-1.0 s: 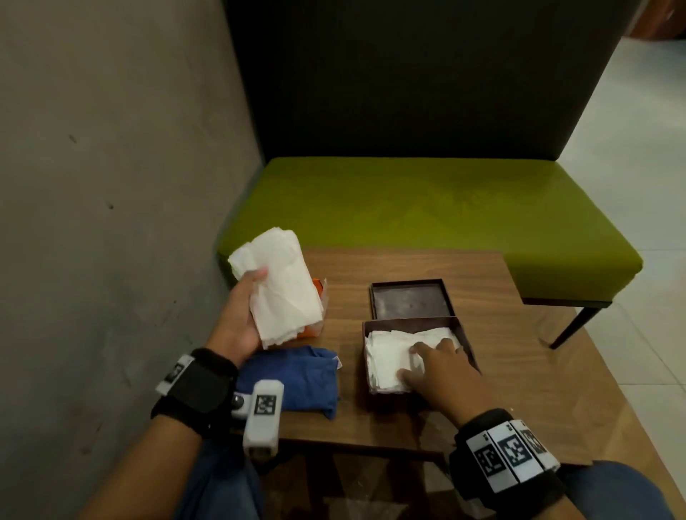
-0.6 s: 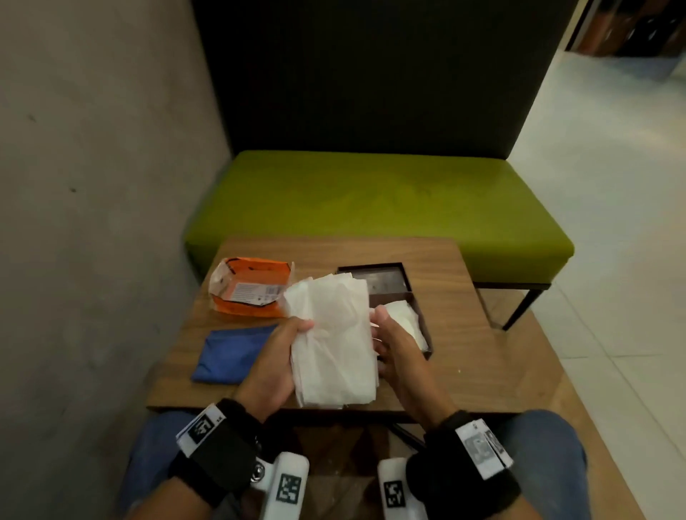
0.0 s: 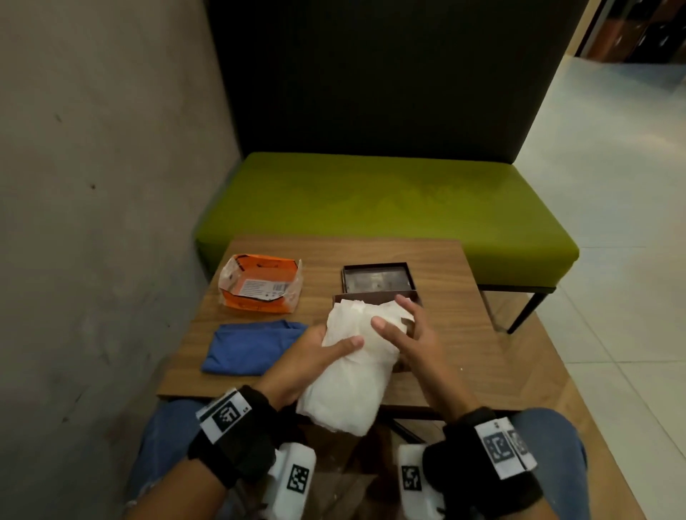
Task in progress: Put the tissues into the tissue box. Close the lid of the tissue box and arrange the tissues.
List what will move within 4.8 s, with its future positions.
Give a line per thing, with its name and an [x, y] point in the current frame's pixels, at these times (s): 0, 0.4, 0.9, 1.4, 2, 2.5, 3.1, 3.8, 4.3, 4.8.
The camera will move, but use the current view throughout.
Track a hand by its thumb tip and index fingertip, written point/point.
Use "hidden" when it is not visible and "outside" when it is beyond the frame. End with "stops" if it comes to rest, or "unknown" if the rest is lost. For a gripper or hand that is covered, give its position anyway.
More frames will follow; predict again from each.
stack of white tissues: [355, 365] [366, 338] [387, 315] [376, 322] [380, 318] [384, 318] [384, 318] hidden hidden hidden
dark brown tissue box lid: [377, 279] [377, 279] [377, 279] [377, 279] [377, 279] [377, 279] [362, 234] [377, 305] [386, 318] [387, 318]
left hand: [364, 333]/[363, 324] [334, 324]/[343, 316] [347, 309]/[348, 293] [353, 315]/[351, 290] [369, 334]/[369, 321] [337, 306]/[357, 298] [339, 243]/[339, 235] [338, 272]/[338, 279] [346, 290]/[341, 287] [385, 289]/[375, 266]
right hand: [372, 318]/[385, 292] [394, 321]/[388, 312] [421, 309]/[416, 295] [401, 318]/[411, 287] [379, 327]/[374, 308] [351, 339]/[356, 320] [353, 357]/[361, 320] [426, 302]/[423, 310] [434, 312]/[431, 307] [397, 290]/[405, 266]

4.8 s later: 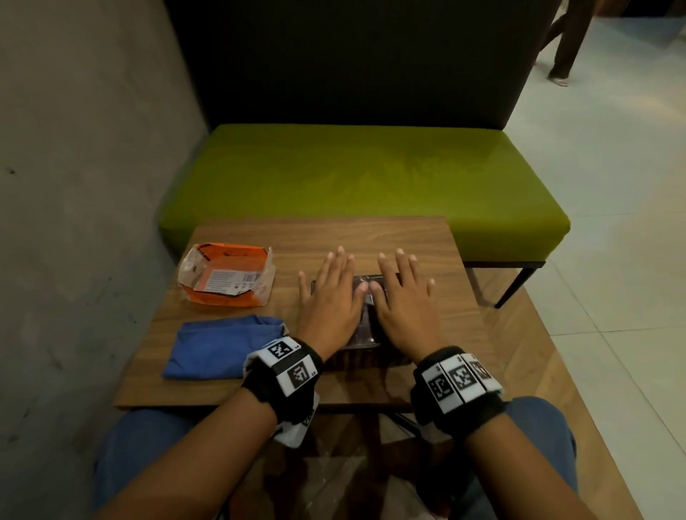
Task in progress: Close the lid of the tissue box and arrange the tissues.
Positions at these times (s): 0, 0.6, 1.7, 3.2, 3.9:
brown woven tissue box: [366, 339] [366, 339] [366, 315] [359, 322] [359, 322]
left hand: [362, 280]/[351, 253] [342, 276]/[323, 258] [328, 342]/[328, 288] [361, 298]/[358, 296] [362, 302]/[360, 302]
right hand: [376, 281]/[385, 253] [375, 284]/[395, 256] [384, 349]/[405, 293] [344, 323]/[394, 269] [344, 324]/[395, 268]

